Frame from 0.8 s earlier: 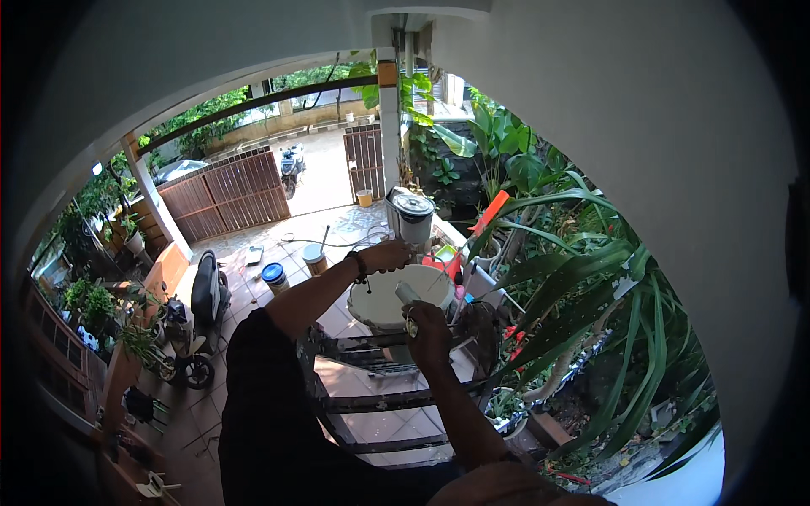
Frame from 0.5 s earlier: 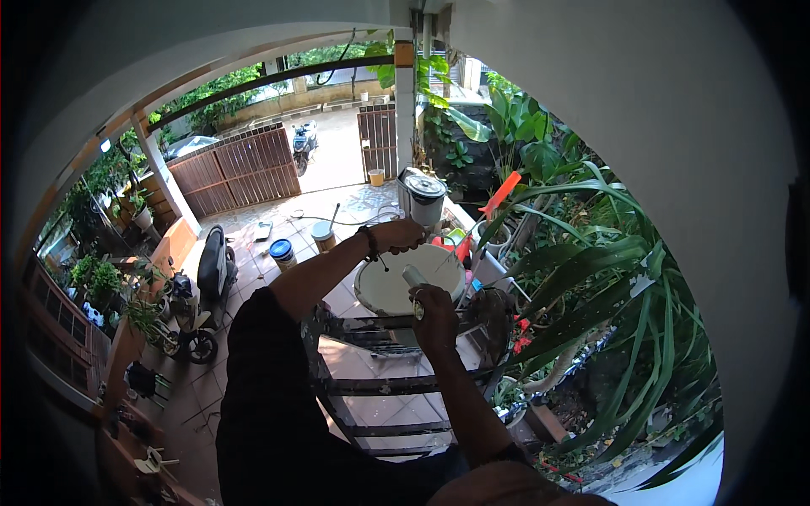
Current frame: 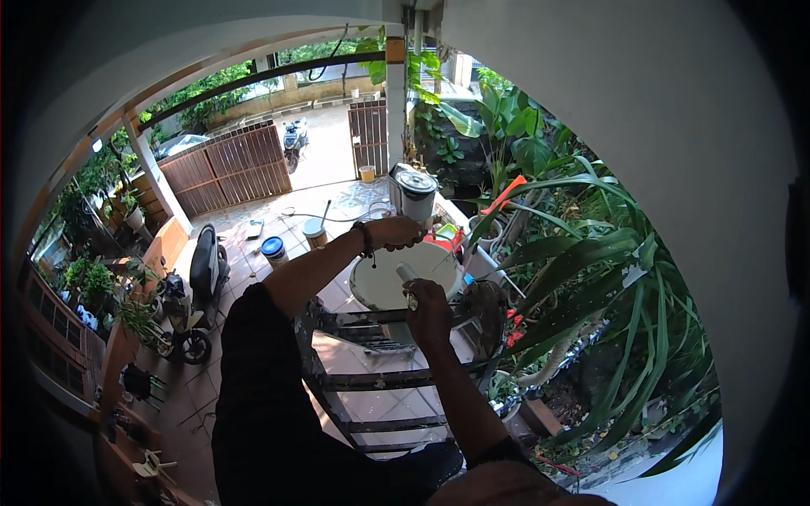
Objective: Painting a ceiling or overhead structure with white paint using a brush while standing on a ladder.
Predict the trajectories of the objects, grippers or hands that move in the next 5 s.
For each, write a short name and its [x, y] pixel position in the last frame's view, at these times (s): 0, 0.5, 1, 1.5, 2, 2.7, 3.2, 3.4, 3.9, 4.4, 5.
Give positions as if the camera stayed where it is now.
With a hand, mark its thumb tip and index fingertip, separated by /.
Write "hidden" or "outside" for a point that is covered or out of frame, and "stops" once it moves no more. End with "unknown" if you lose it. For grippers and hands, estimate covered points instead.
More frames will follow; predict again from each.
paint brush: [408, 280] [399, 286] [403, 284] [403, 278] [395, 287] [433, 252] [410, 284] [411, 295] [412, 295] [422, 286] [433, 282]
right hand: [415, 301]/[410, 288] [404, 312]/[400, 295] [402, 312]/[399, 296] [400, 304]/[396, 290] [398, 310]/[393, 296] [451, 252]/[446, 240] [416, 278]/[414, 272] [416, 294]/[415, 287] [411, 293]/[414, 286] [427, 282]/[429, 278] [453, 268]/[451, 268]

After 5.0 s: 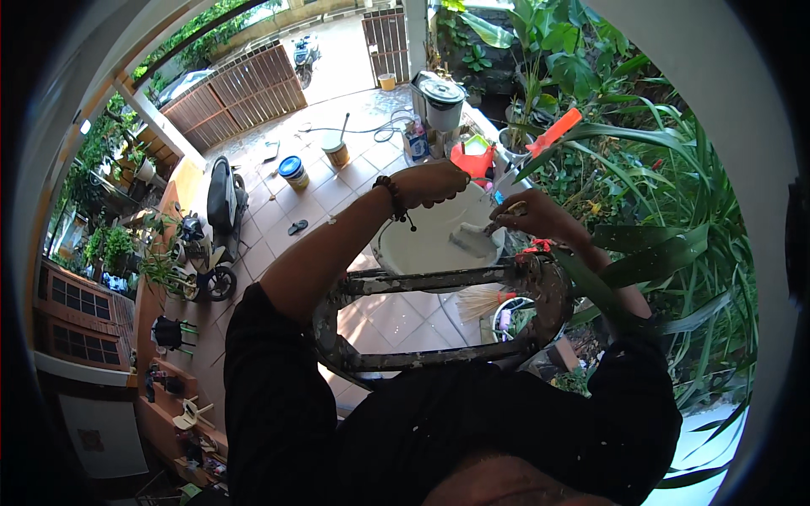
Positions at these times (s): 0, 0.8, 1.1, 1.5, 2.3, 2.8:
paint brush: [477, 237] [481, 231] [490, 231] [548, 181] hidden hidden
left hand: [466, 179]/[454, 196] [468, 188]/[464, 201] [468, 181]/[460, 196] [470, 165]/[457, 187] [472, 201]/[479, 198] [469, 214]/[469, 211]
right hand: [502, 222]/[498, 220] [521, 230]/[522, 225] [526, 240]/[525, 231] [578, 209]/[574, 210] unknown

